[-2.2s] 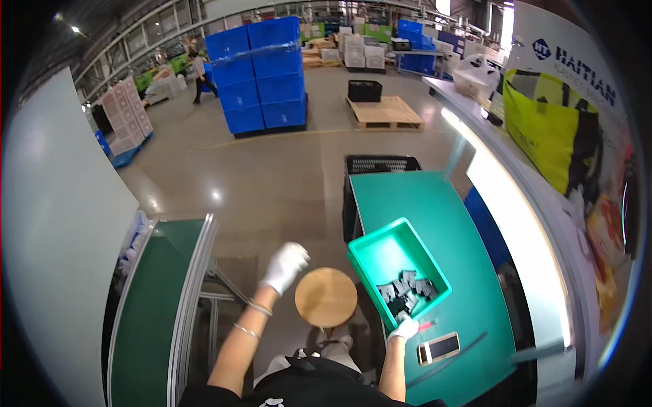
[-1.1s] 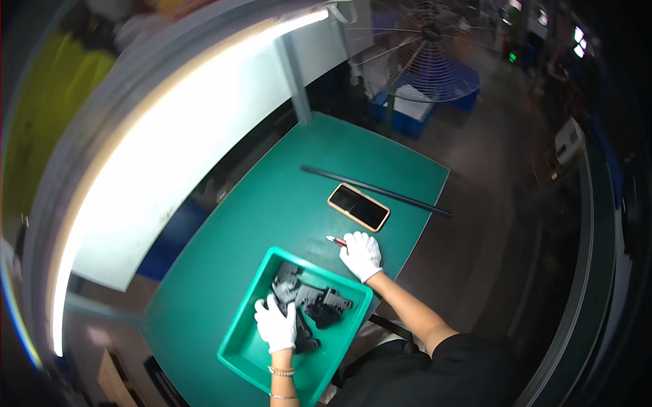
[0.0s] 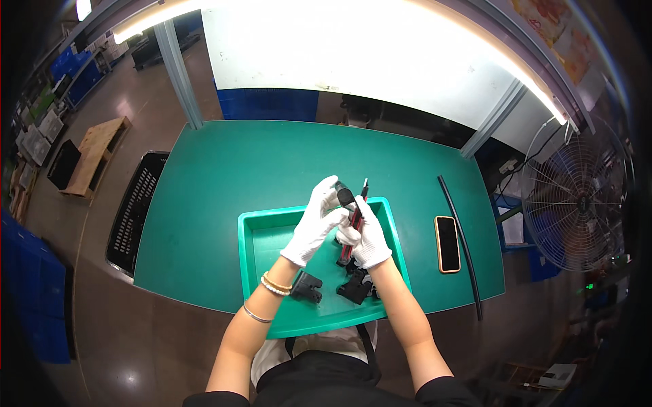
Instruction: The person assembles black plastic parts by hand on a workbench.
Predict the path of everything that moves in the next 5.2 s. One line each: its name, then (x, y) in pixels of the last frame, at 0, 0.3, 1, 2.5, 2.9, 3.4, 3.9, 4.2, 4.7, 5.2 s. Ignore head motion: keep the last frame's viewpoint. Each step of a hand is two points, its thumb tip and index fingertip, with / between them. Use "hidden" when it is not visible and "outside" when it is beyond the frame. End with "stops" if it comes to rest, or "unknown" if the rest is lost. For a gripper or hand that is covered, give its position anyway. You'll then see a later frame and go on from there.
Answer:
red utility knife: (357, 218) (357, 210) (362, 227) (359, 229) (363, 230) (362, 232) (360, 232) (346, 234) (343, 235) (342, 237)
black plastic part: (345, 198) (338, 206) (331, 218) (324, 214) (328, 217) (328, 218) (319, 221) (318, 220) (181, 209) hidden
left hand: (344, 210)/(335, 179) (347, 215)/(336, 188) (336, 219)/(339, 210) (333, 220)/(334, 206) (338, 222)/(337, 209) (338, 224)/(337, 212) (318, 197)/(327, 208) (317, 197)/(323, 205) (175, 203)/(178, 198) (252, 219)/(252, 208)
right hand: (360, 197)/(347, 209) (348, 212)/(343, 216) (345, 221)/(341, 204) (343, 225)/(340, 203) (345, 228)/(339, 205) (345, 229)/(340, 209) (342, 227)/(338, 208) (332, 232)/(327, 213) (333, 235)/(328, 223) (329, 236)/(325, 225)

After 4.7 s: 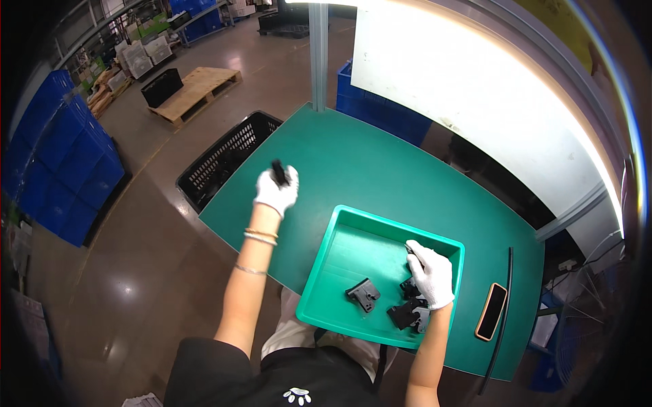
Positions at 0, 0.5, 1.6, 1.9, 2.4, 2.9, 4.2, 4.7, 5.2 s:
red utility knife: (420, 261) (417, 263) (440, 268) (436, 265) (441, 267) hidden (434, 266) (444, 259) (435, 259)
black plastic part: (363, 295) (363, 295) (438, 241) (430, 238) (421, 241) (416, 244) (411, 243) (376, 196) hidden
left hand: (276, 166)/(282, 163) (349, 212)/(352, 203) (432, 259)/(437, 220) (425, 250)/(424, 220) (423, 244)/(421, 224) (422, 252)/(420, 237) (421, 252)/(418, 239) (368, 171)/(382, 184) (336, 152)/(344, 149)
right hand: (412, 257)/(412, 245) (407, 257)/(408, 246) (444, 240)/(434, 235) (441, 239)/(433, 236) (444, 252)/(426, 240) (432, 250)/(428, 239) (419, 255)/(422, 255) (435, 248)/(437, 236) (427, 248)/(427, 237)

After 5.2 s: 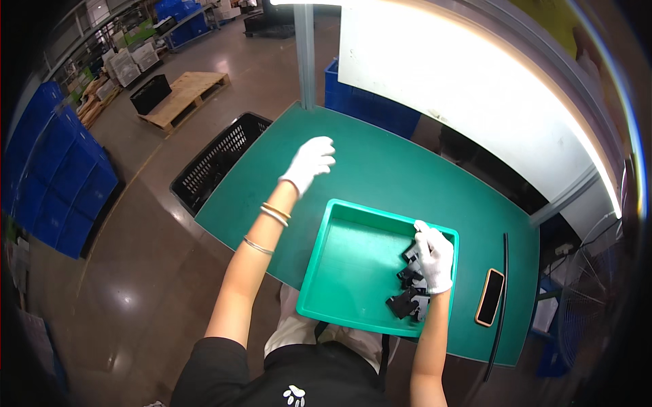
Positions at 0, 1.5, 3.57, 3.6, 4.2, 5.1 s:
black plastic part: hidden (416, 223) (413, 226) (413, 226) (396, 202) hidden
left hand: (323, 147)/(331, 144) (422, 231)/(426, 212) (423, 236)/(429, 220) (424, 236)/(431, 220) (400, 181)/(409, 190) (408, 236)/(409, 224)
right hand: (419, 235)/(419, 225) (428, 237)/(429, 220) (422, 237)/(423, 223) (423, 237)/(424, 223) (424, 232)/(425, 223) (450, 223)/(454, 212)

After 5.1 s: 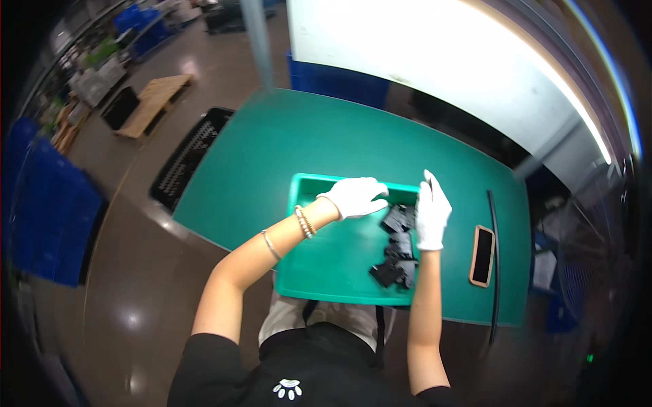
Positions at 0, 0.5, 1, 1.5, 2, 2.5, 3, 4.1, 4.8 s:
red utility knife: hidden (421, 186) (409, 210) (407, 212) (406, 214) (403, 216) (404, 216) hidden hidden
black plastic part: (395, 220) (392, 225) (391, 192) (393, 204) (381, 189) (379, 189) (379, 188) hidden hidden
left hand: (383, 204)/(383, 193) (380, 235)/(401, 214) (405, 203)/(395, 176) (386, 191)/(392, 187) (390, 199)/(384, 177) (389, 201)/(383, 181) (388, 201)/(382, 181) (232, 115)/(243, 110) (402, 230)/(400, 217)
right hand: (425, 186)/(428, 175) (417, 187)/(411, 185) (407, 192)/(397, 188) (403, 194)/(392, 190) (394, 203)/(391, 191) (389, 203)/(388, 189) (390, 206)/(388, 187) (394, 188)/(392, 176) (424, 186)/(420, 176)

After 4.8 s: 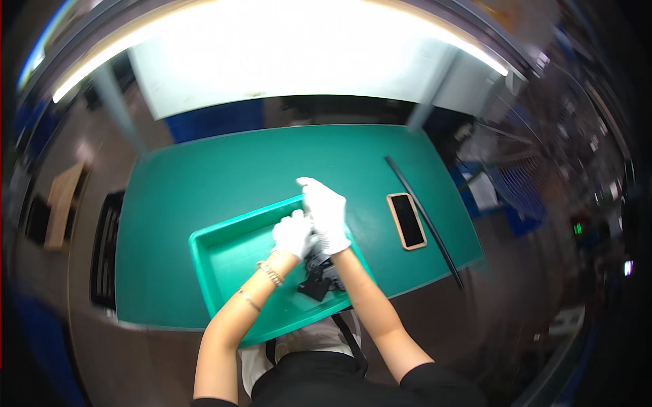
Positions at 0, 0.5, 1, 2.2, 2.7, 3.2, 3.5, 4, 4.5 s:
red utility knife: hidden hidden (287, 203) hidden (360, 243) (329, 230) (305, 219) stops
black plastic part: (280, 223) (284, 216) (278, 219) (255, 219) (253, 215) (261, 222) (265, 226) (260, 214) (264, 216)
black plastic part: (301, 262) (301, 262) (301, 262) (301, 262) (319, 265) (299, 226) (277, 217) (274, 210) (279, 211)
left hand: (312, 235)/(305, 224) (278, 220)/(285, 206) (288, 216)/(281, 198) (232, 202)/(259, 200) (235, 196)/(253, 191) (250, 199)/(263, 193) (265, 203)/(278, 197) (281, 215)/(269, 196) (286, 218)/(272, 202)
right hand: (306, 189)/(300, 181) (293, 191)/(286, 188) (289, 209)/(283, 201) (301, 204)/(292, 197) (304, 258)/(313, 238) (299, 243)/(298, 201) (280, 239)/(277, 195) (300, 219)/(292, 194) (295, 216)/(289, 206)

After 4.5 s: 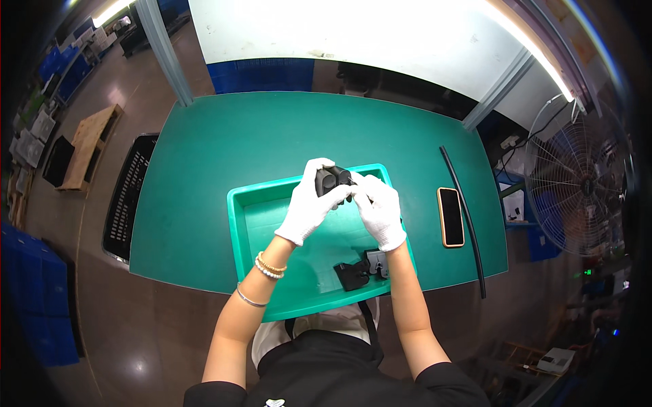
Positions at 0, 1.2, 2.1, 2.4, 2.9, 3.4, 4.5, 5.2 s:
red utility knife: (368, 198) hidden hidden hidden hidden (365, 219) (350, 229) (351, 208)
black plastic part: (325, 183) (325, 183) (317, 173) (313, 172) (310, 169) (315, 175) hidden hidden
black plastic part: (342, 181) (344, 183) (335, 169) (329, 168) (325, 167) (331, 172) hidden hidden
black plastic part: (351, 276) (351, 276) (351, 276) (348, 275) (338, 267) (352, 171) (330, 163) (299, 162)
left hand: (346, 190)/(334, 169) (348, 196)/(341, 173) (335, 175)/(325, 157) (328, 170)/(317, 154) (326, 168)/(315, 152) (334, 179)/(320, 155) (238, 146)/(228, 140) (311, 163)/(295, 147)
right hand: (356, 190)/(351, 178) (364, 181)/(358, 173) (352, 197)/(352, 199) (345, 264)/(349, 256) (351, 254)/(340, 249) (369, 175)/(356, 169) (348, 174)/(339, 159) (331, 171)/(326, 163)

